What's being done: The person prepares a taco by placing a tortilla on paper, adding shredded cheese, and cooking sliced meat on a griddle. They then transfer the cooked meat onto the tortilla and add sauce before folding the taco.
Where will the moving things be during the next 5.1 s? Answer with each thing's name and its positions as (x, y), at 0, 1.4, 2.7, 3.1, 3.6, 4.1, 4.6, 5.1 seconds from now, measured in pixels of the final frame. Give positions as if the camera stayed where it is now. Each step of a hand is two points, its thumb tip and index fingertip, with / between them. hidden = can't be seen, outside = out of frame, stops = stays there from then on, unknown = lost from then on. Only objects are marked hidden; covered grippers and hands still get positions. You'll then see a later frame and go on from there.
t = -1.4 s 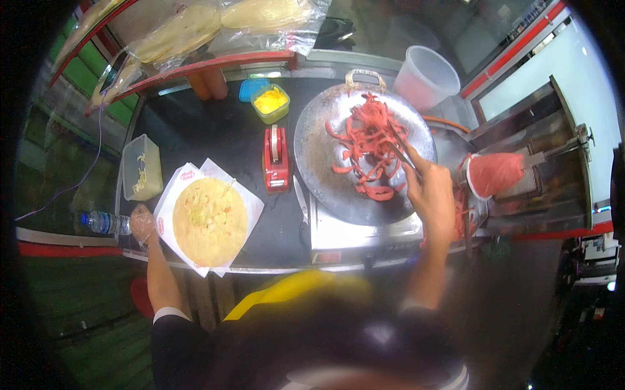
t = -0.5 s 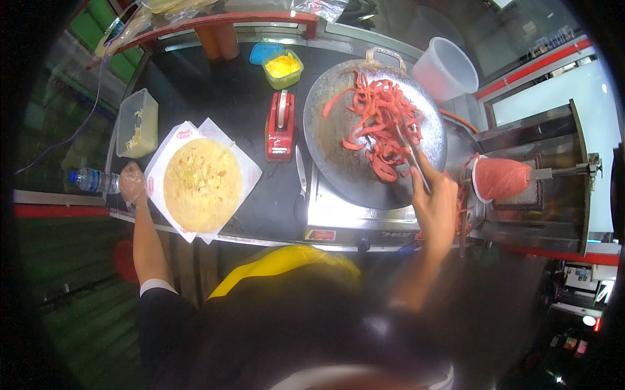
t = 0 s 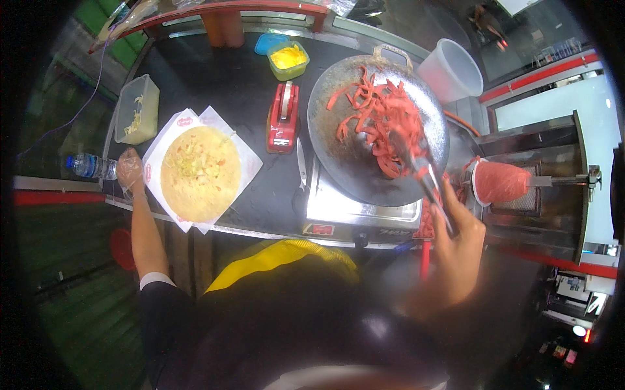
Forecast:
metal tongs with slotted tips: (426, 177) (398, 135) (425, 139) (421, 146) (425, 138) (433, 156) (438, 180) (478, 203)
bunch of red meat strips: (383, 122) (376, 101) (393, 122) (399, 123) (395, 125) (395, 130) (389, 122) (390, 119)
right hand: (433, 202)/(443, 178) (401, 156)/(407, 135) (423, 167)/(432, 148) (433, 163)/(439, 146) (428, 163)/(435, 144) (440, 181)/(446, 163) (440, 199)/(446, 178) (468, 223)/(483, 205)

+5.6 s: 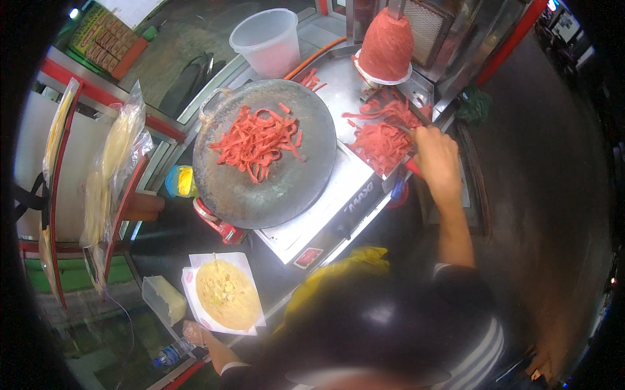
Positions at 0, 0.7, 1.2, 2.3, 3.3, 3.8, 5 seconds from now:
metal tongs with slotted tips: (398, 113) (369, 92) (370, 105) (439, 138) (280, 261) (274, 258) (268, 264)
right hand: (419, 143)/(410, 130) (371, 104)/(377, 95) (384, 124)/(381, 112) (443, 156)/(450, 143) (297, 274)/(292, 265) (294, 274)/(291, 265) (291, 276)/(286, 266)

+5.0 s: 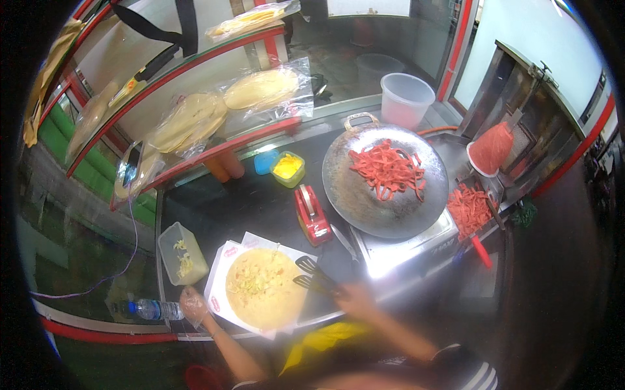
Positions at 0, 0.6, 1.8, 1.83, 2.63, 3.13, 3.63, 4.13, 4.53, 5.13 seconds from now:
metal tongs with slotted tips: (318, 279) (418, 172) (409, 166) (413, 161) (423, 174) (419, 176) (428, 166) (413, 173) (412, 163) (417, 172)
right hand: (336, 299)/(334, 288) (417, 210)/(423, 182) (421, 182)/(420, 161) (425, 179)/(426, 158) (437, 195)/(438, 171) (432, 191)/(428, 169) (437, 189)/(439, 166) (427, 190)/(426, 168) (420, 182)/(419, 162) (434, 191)/(430, 167)

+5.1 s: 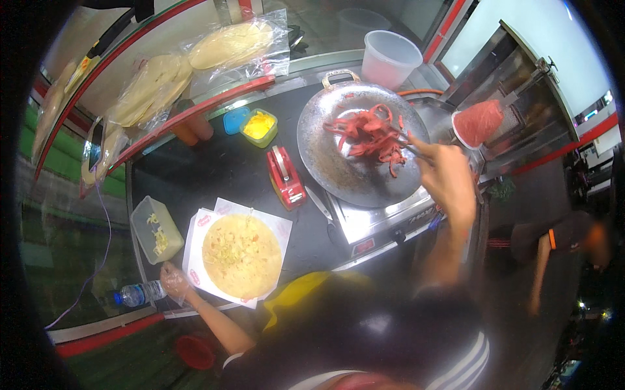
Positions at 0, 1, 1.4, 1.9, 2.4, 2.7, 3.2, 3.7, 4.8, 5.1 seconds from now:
metal tongs with slotted tips: (400, 139) (407, 137) (405, 135) (417, 153) (418, 162) (343, 234) (307, 245) (299, 250) (282, 258) (281, 261)
bunch of red meat strips: (369, 136) (368, 128) (372, 121) (369, 131) stops
clear plastic tub of shredded vegetables: (156, 230) (156, 230) (156, 230) (156, 230) (156, 230) (156, 230) (150, 216) (143, 204) stops
left hand: (168, 263)/(167, 269) (168, 264)/(172, 267) (170, 263)/(172, 267) (170, 262)/(173, 267) (173, 258)/(171, 261) (180, 258)/(180, 256) (190, 253)/(176, 242) (185, 252)/(179, 243) (186, 262)/(187, 258) (187, 261)/(188, 256)
right hand: (418, 161)/(415, 136) (414, 154)/(413, 130) (415, 149)/(410, 129) (435, 173)/(433, 146) (408, 194)/(413, 194) (326, 247)/(336, 258) (316, 244)/(324, 254) (310, 247)/(320, 256) (302, 253)/(310, 257) (302, 256)/(307, 257)

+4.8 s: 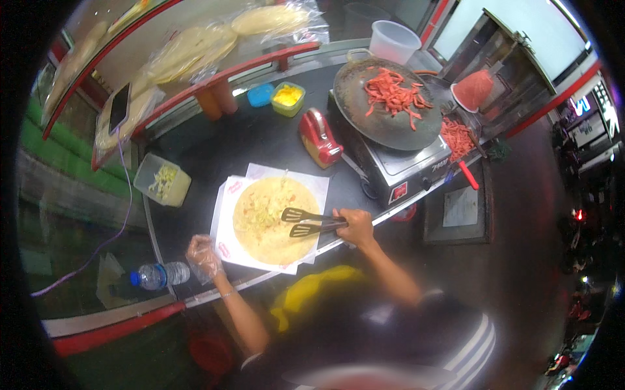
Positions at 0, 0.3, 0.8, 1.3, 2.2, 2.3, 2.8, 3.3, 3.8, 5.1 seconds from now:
metal tongs with slotted tips: (314, 223) (313, 228) (312, 228) (312, 225) (312, 225) (312, 225) (312, 225) (312, 224) (318, 232) (314, 208)
right hand: (334, 216)/(342, 220) (334, 220)/(339, 220) (331, 222)/(338, 220) (334, 221)/(338, 219) (336, 225)/(336, 218) (336, 225)/(336, 218) (335, 223)/(337, 219) (333, 219)/(339, 220) (337, 209)/(340, 209) (341, 216)/(335, 197)

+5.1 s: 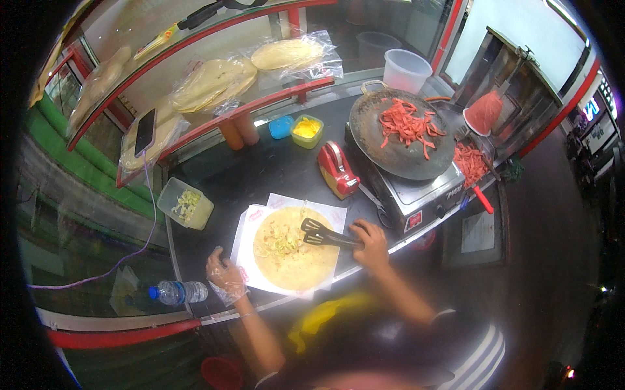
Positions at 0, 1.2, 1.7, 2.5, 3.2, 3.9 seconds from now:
metal tongs with slotted tips: (332, 237) (342, 254) (334, 250) (418, 171) (432, 141) (427, 132)
left hand: (224, 262)/(221, 254) (223, 258)/(211, 250) (223, 258)/(219, 253) (246, 188)/(248, 193) (237, 174)/(234, 177) (225, 187)/(222, 189)
right hand: (358, 245)/(352, 226) (364, 243)/(357, 230) (359, 246)/(354, 235) (434, 190)/(440, 186) (449, 157)/(445, 139) (451, 148)/(441, 133)

